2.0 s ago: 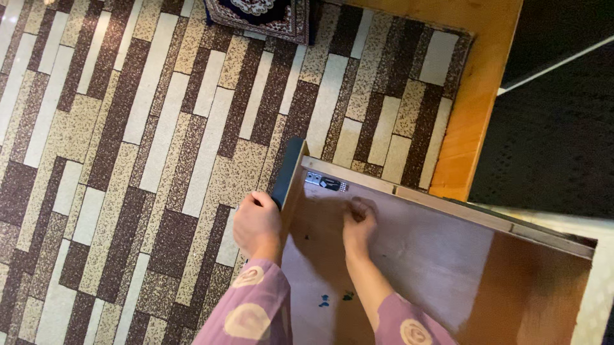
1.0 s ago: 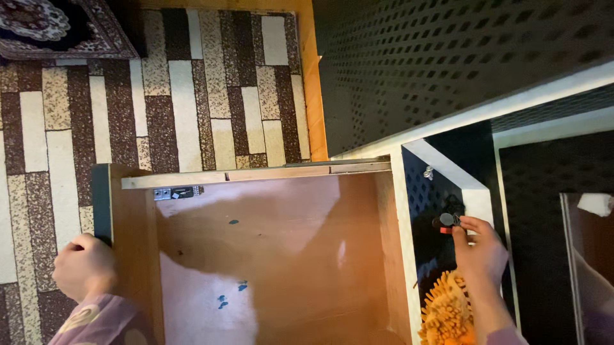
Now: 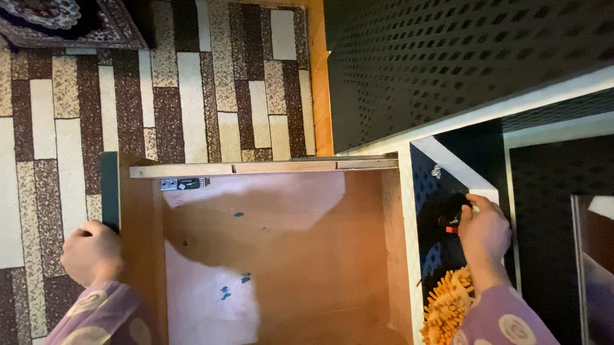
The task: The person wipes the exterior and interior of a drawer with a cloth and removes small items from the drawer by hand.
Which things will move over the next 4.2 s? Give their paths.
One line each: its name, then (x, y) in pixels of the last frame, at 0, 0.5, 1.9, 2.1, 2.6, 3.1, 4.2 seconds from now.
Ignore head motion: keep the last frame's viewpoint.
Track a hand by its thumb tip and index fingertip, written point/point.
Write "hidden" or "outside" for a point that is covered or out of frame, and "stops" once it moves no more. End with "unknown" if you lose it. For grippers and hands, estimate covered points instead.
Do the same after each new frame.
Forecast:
small black block: (462, 201) (467, 191) (166, 188) (166, 188) (159, 197) stops
left hand: (86, 228)/(96, 232) (87, 223)/(99, 230) (100, 207)/(120, 218) stops
right hand: (464, 209)/(469, 198) (464, 197)/(477, 201) (199, 195)/(193, 187) (194, 199)/(194, 186) (217, 212)/(222, 199) (190, 192)/(196, 186) (190, 193)/(194, 186)

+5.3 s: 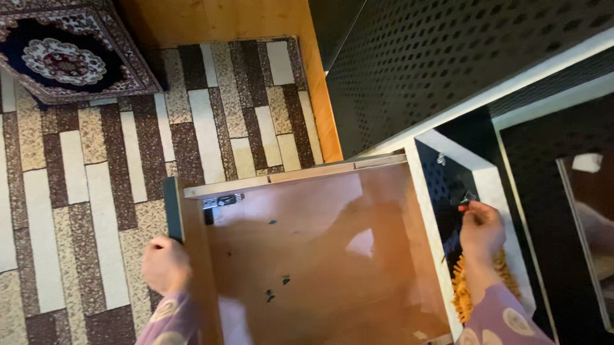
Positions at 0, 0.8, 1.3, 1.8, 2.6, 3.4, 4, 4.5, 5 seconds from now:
small silver metal trinket: (441, 159) (441, 159) (441, 159) (445, 157) hidden (234, 198) hidden hidden (221, 206)
right hand: (467, 209)/(471, 201) (456, 186)/(462, 177) (473, 162)/(470, 163) (438, 158)/(447, 159) (390, 168)/(393, 167) (238, 205)/(242, 199) (248, 203)/(251, 196) (246, 210)/(247, 204) (229, 215)/(235, 202)

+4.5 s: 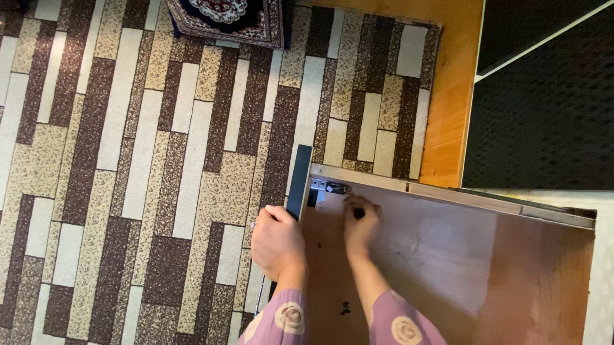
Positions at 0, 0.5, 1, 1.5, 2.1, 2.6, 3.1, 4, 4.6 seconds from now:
small red plastic item: outside outside outside outside outside outside outside outside (502, 299)
left hand: (269, 206)/(277, 220) (269, 207)/(277, 221) (270, 207)/(278, 221) (270, 206)/(276, 220) (270, 206)/(278, 220) (268, 208)/(271, 217) (251, 221)/(254, 230) (246, 229)/(247, 233) (253, 219)/(253, 227)
right hand: (348, 205)/(352, 199) (330, 204)/(342, 193) (330, 205)/(340, 194) (349, 213)/(363, 204) (344, 206)/(351, 202) (398, 257)/(400, 248) outside outside (494, 291)/(488, 281)

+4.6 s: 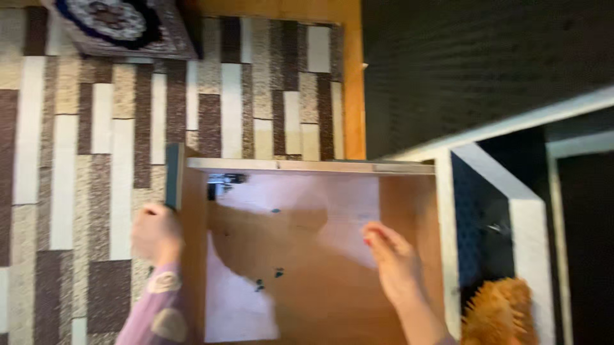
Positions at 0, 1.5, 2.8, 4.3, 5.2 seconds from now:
small red plastic item: (368, 238) (230, 183) (234, 188) stops
thin wire clip: (495, 228) (495, 228) (495, 228) (487, 223) (480, 228)
left hand: (149, 208)/(157, 217) (149, 195)/(163, 209) (151, 200)/(155, 217) (147, 205)/(157, 225) (148, 198)/(154, 214)
right hand: (373, 237)/(370, 229) (244, 189)/(247, 181) (456, 235)/(458, 224) (474, 232)/(482, 233) (478, 232)/(481, 237)

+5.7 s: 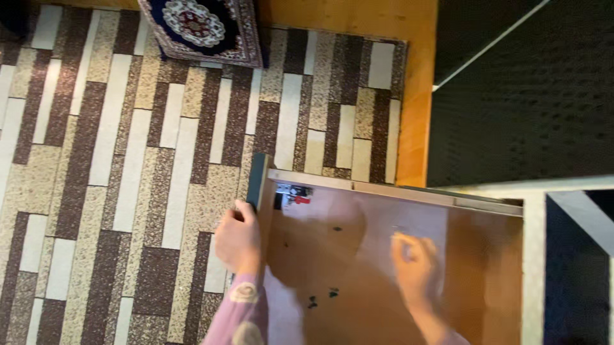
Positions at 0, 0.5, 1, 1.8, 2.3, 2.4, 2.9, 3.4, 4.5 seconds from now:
thin wire clip: (398, 231) (319, 193) stops
small round metal disc: hidden hidden hidden hidden hidden hidden hidden (335, 210) (321, 202)
right hand: (397, 242)/(401, 239) (320, 201)/(322, 198) (322, 201)/(325, 196) (334, 208)/(336, 196) (329, 199)/(335, 192) (330, 201)/(336, 195) (330, 200)/(332, 191) (334, 215)/(337, 203) (367, 237)/(368, 233)

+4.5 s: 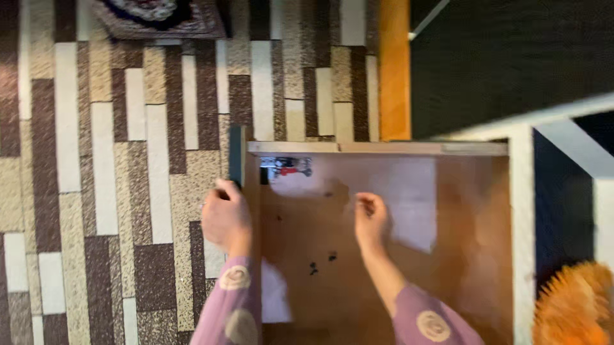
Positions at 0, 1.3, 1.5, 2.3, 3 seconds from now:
small dark clip: hidden (357, 196) (301, 200) (269, 177) (272, 176)
right hand: (359, 199)/(360, 195) (371, 191)/(373, 185) (326, 196)/(332, 192) (304, 182)/(308, 181) (319, 205)/(323, 199)

